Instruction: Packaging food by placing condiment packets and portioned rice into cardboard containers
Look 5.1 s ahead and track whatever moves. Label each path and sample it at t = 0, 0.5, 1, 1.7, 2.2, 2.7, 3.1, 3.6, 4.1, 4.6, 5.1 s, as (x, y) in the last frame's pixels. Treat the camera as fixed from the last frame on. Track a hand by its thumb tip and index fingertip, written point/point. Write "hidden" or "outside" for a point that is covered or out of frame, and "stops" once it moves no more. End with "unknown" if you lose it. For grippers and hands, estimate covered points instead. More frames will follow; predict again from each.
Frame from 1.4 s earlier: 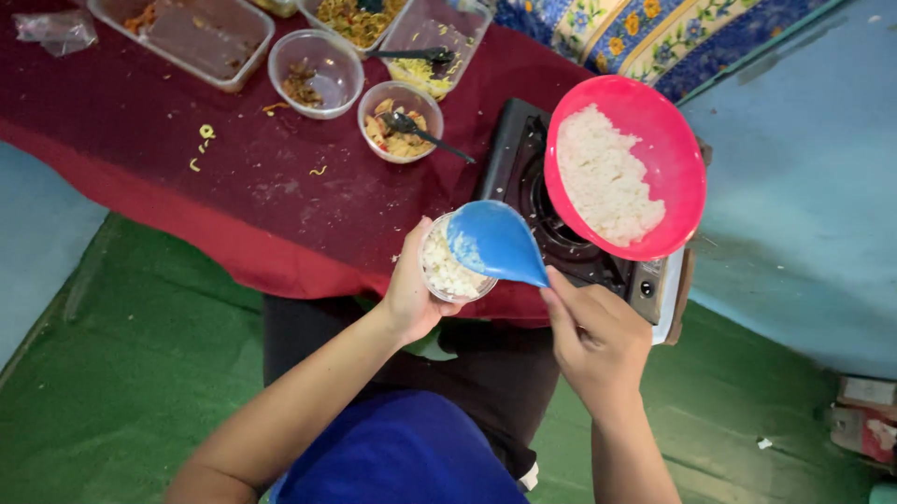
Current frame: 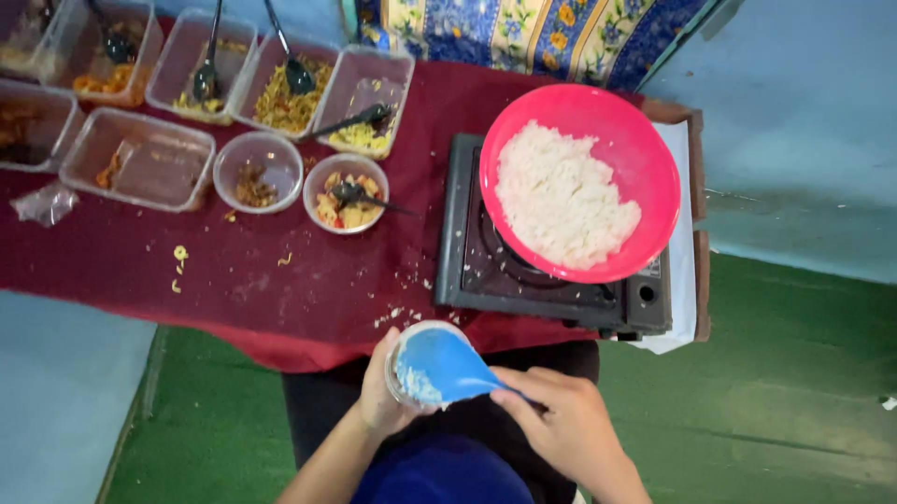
small clear plastic cup of rice: (426, 364) (432, 334) (440, 293) (450, 373) (450, 461) (445, 408) (448, 378) (438, 380) (435, 373) (429, 364) (427, 283)
blue plastic rice scoop: (448, 368) (445, 343) (442, 318) (479, 417) (471, 499) (465, 443) (472, 401) (462, 384) (464, 392) (467, 377) (569, 194)

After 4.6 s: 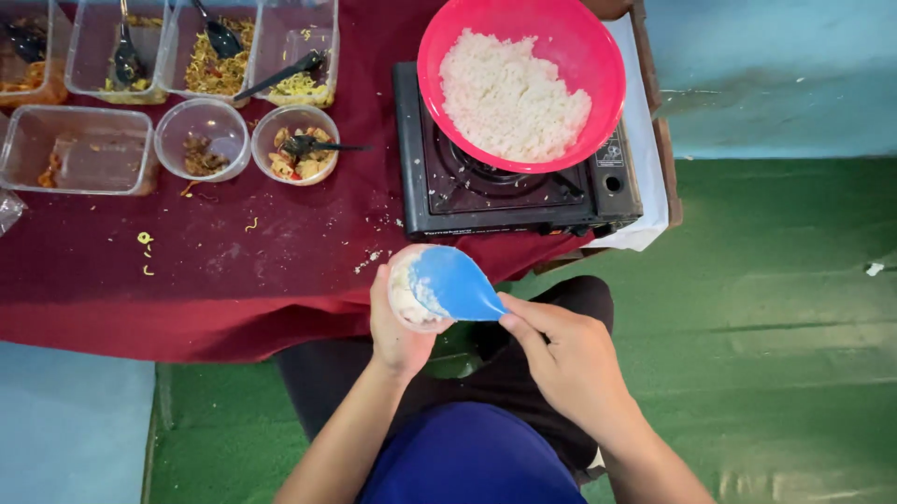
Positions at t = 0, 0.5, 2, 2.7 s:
small clear plastic cup of rice: (423, 288) (404, 208) (400, 141) (419, 235)
blue plastic rice scoop: (460, 284) (525, 83) (462, 86) (430, 223)
left hand: (381, 265)/(430, 251) (357, 181)/(402, 181) (359, 114)/(406, 108) (374, 200)/(419, 190)
right hand: (509, 318)/(492, 296) (564, 140)/(558, 112) (478, 128)/(481, 114) (507, 252)/(480, 239)

